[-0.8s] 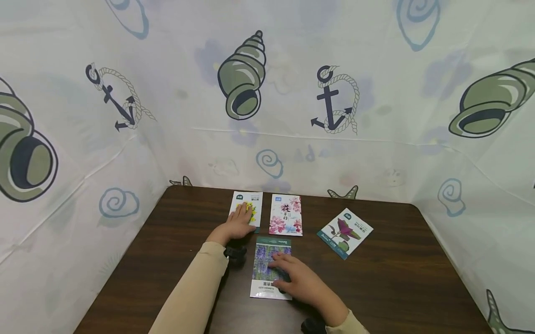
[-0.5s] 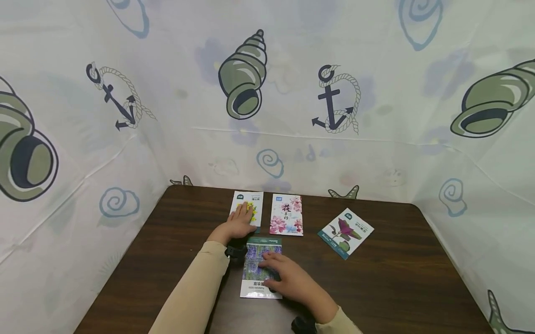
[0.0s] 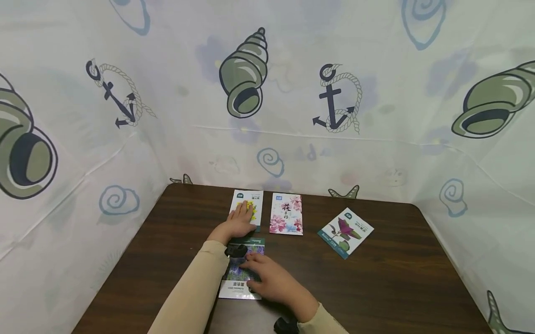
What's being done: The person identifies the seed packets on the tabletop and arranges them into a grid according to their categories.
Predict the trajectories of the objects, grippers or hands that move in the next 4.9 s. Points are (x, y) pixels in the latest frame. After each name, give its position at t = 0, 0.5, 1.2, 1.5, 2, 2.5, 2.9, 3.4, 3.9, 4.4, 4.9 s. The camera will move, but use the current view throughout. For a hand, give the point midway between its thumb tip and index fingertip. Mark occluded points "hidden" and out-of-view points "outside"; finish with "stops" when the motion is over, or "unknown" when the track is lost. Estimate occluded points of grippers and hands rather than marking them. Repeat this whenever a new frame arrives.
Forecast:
right hand: (237, 273) (238, 274) (236, 276) (237, 276) (242, 270) (264, 247) (278, 239) (303, 229) (326, 224) (346, 224) (343, 225)

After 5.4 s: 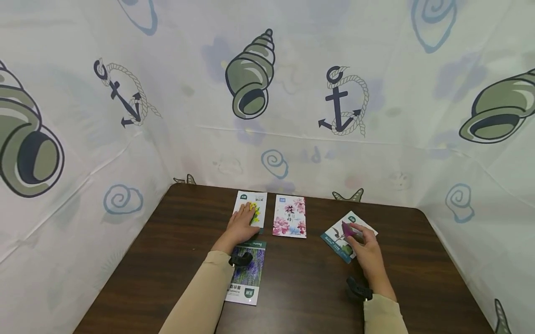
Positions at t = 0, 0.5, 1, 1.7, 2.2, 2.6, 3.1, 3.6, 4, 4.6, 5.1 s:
magenta lotus seed packet: (349, 237) (347, 238) (345, 239) (344, 241) (338, 249) (336, 255) (334, 259) (327, 265) (324, 268) (320, 275) (305, 280)
right hand: (341, 229) (332, 236) (330, 240) (331, 241) (328, 247) (325, 252) (321, 258) (314, 264) (310, 268) (305, 276) (292, 281)

